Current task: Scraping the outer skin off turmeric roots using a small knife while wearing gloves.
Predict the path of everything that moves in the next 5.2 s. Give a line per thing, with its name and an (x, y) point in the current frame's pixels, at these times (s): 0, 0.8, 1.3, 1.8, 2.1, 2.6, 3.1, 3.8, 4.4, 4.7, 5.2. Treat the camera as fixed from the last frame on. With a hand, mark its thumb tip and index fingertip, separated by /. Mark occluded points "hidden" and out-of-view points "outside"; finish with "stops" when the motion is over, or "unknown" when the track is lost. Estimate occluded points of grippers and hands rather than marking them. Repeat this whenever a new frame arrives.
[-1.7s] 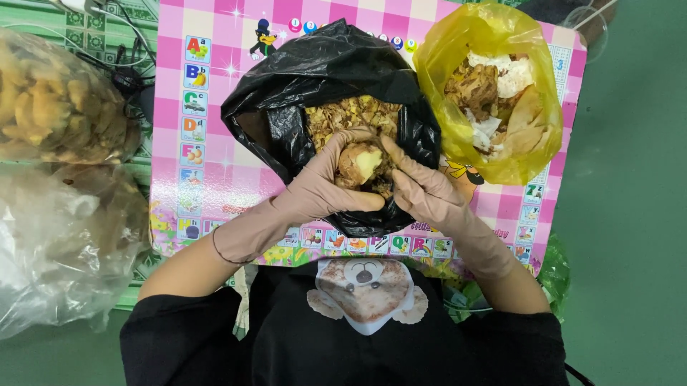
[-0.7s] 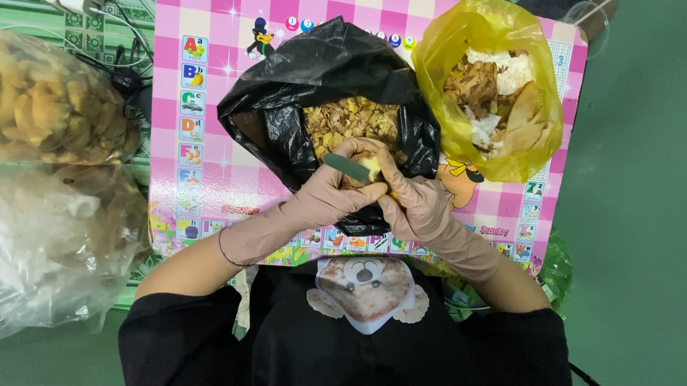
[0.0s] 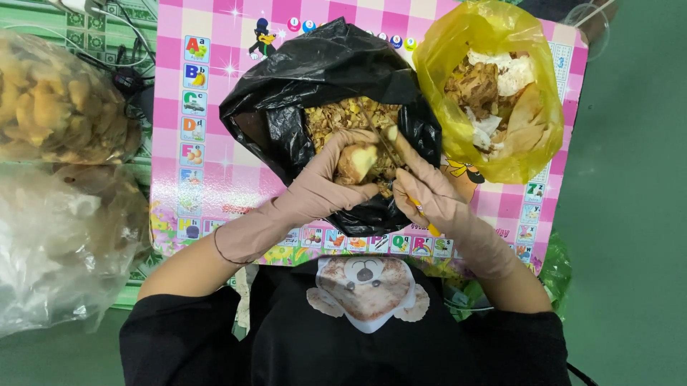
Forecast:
turmeric root: (357, 163) (368, 177) (366, 179) (369, 189) (362, 177) (360, 175) (355, 175) (356, 162) (370, 175) (370, 177) (369, 181)
small knife with yellow handle: (391, 152) (375, 187) (363, 188) (378, 169) (385, 158) (366, 196) (358, 179) (383, 157) (371, 194) (369, 197) (363, 196)
left hand: (379, 193)/(370, 141) (384, 210)/(391, 159) (380, 210)/(383, 174) (385, 212)/(377, 178) (380, 188)/(370, 156) (374, 182)/(363, 134) (369, 181)/(353, 139) (374, 183)/(367, 138) (368, 192)/(379, 145) (386, 194)/(381, 147) (377, 193)/(378, 148)
right hand: (408, 181)/(395, 140) (394, 202)/(392, 155) (385, 204)/(386, 162) (397, 202)/(391, 161) (400, 175)/(383, 146) (388, 213)/(386, 171) (380, 203)/(379, 168) (398, 171)/(382, 142) (392, 210)/(389, 165) (386, 215)/(388, 172) (386, 216)/(384, 181)

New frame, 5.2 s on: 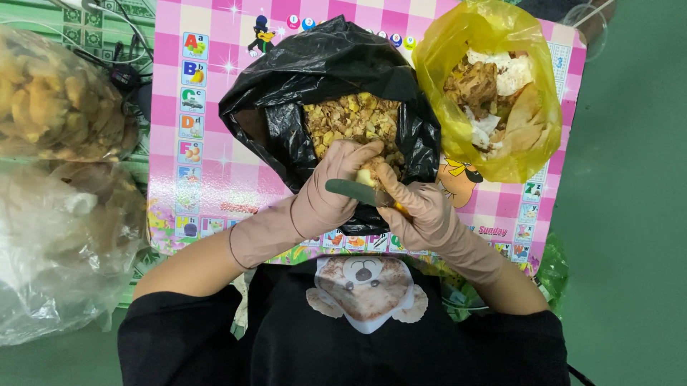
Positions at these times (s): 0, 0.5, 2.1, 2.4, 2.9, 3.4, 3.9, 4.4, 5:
turmeric root: (369, 177) (366, 163) (377, 180) (358, 164) (367, 170) (364, 171) (367, 169) (365, 180) (368, 183)
small knife with yellow handle: (363, 193) (360, 176) (397, 171) (378, 151) (367, 186) (364, 177) (365, 183) (364, 202) (364, 198)
left hand: (377, 189)/(378, 144) (367, 166)/(367, 133) (371, 173)/(381, 151) (363, 160)/(361, 133) (384, 187)/(375, 142) (376, 175)/(365, 141) (386, 208)/(374, 160) (390, 213)/(373, 156) (380, 217)/(375, 159)
right hand: (385, 212)/(383, 178) (379, 199)/(376, 171) (408, 181)/(396, 145) (390, 184)/(379, 146) (381, 208)/(380, 157) (371, 214)/(378, 164) (387, 199)/(384, 156) (391, 215)/(388, 163) (379, 215)/(383, 164)

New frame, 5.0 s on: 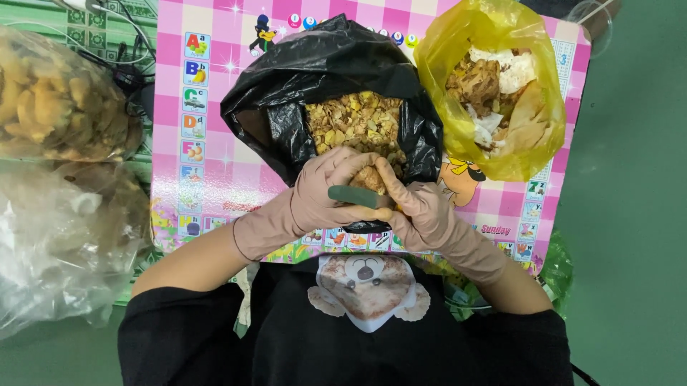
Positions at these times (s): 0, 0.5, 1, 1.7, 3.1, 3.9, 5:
turmeric root: (368, 182) (366, 181) (368, 182) (347, 137) (328, 37) (332, 57) (353, 109)
small knife with yellow handle: (364, 197) (367, 183) (364, 194) (346, 149) (329, 41) hidden (382, 96)
left hand: (380, 216)/(374, 158) (385, 205)/(368, 153) (383, 216)/(370, 169) (360, 161)/(353, 122) (344, 55)/(330, 29) (341, 65)/(336, 43) (363, 132)/(360, 62)
right hand: (379, 214)/(383, 162) (386, 205)/(380, 157) (385, 199)/(382, 155) (369, 172)/(365, 123) (357, 82)/(350, 28) (389, 95)/(375, 54) (405, 133)/(397, 63)

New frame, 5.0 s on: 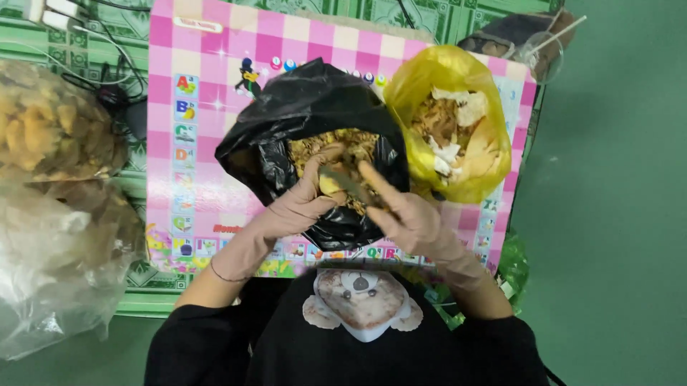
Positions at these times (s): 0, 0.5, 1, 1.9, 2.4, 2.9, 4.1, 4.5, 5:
turmeric root: (334, 182) (353, 200) (352, 202) (351, 206) (347, 198) (351, 203) (349, 216) (352, 214) (349, 227)
small knife with yellow handle: (355, 190) (345, 215) (347, 219) (348, 214) (364, 189) (377, 186) (345, 204) (369, 194) (349, 240)
left hand: (343, 201)/(339, 142) (361, 230)/(370, 184) (361, 239)/(362, 181) (365, 235)/(360, 181) (366, 214)/(357, 187) (368, 218)/(367, 185) (364, 231)/(361, 216) (376, 242)/(360, 203) (368, 254)/(361, 225)
right hand: (374, 218)/(367, 165) (363, 225)/(367, 184) (362, 226)/(367, 187) (360, 222)/(365, 187) (368, 206)/(362, 177) (380, 208)/(377, 170) (363, 231)/(358, 200) (380, 197)/(366, 178) (371, 247)/(354, 213)

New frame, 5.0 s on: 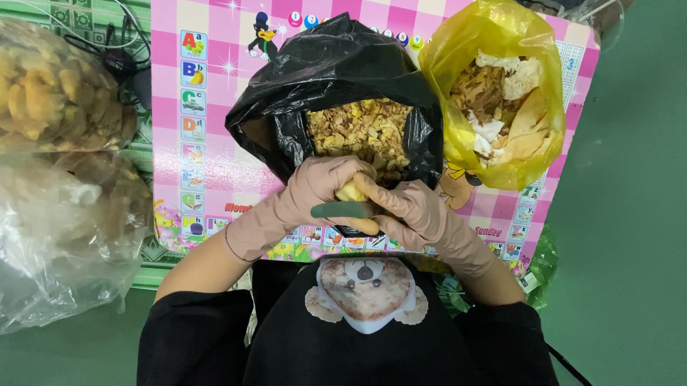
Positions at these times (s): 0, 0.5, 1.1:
turmeric root: (352, 191) (356, 197) (354, 160)
small knife with yellow handle: (351, 209) (350, 197) (382, 158)
left hand: (372, 222)/(366, 190) (376, 213)/(363, 193) (370, 190)/(368, 132)
right hand: (376, 219)/(359, 178) (378, 214)/(362, 187) (390, 193)/(387, 152)

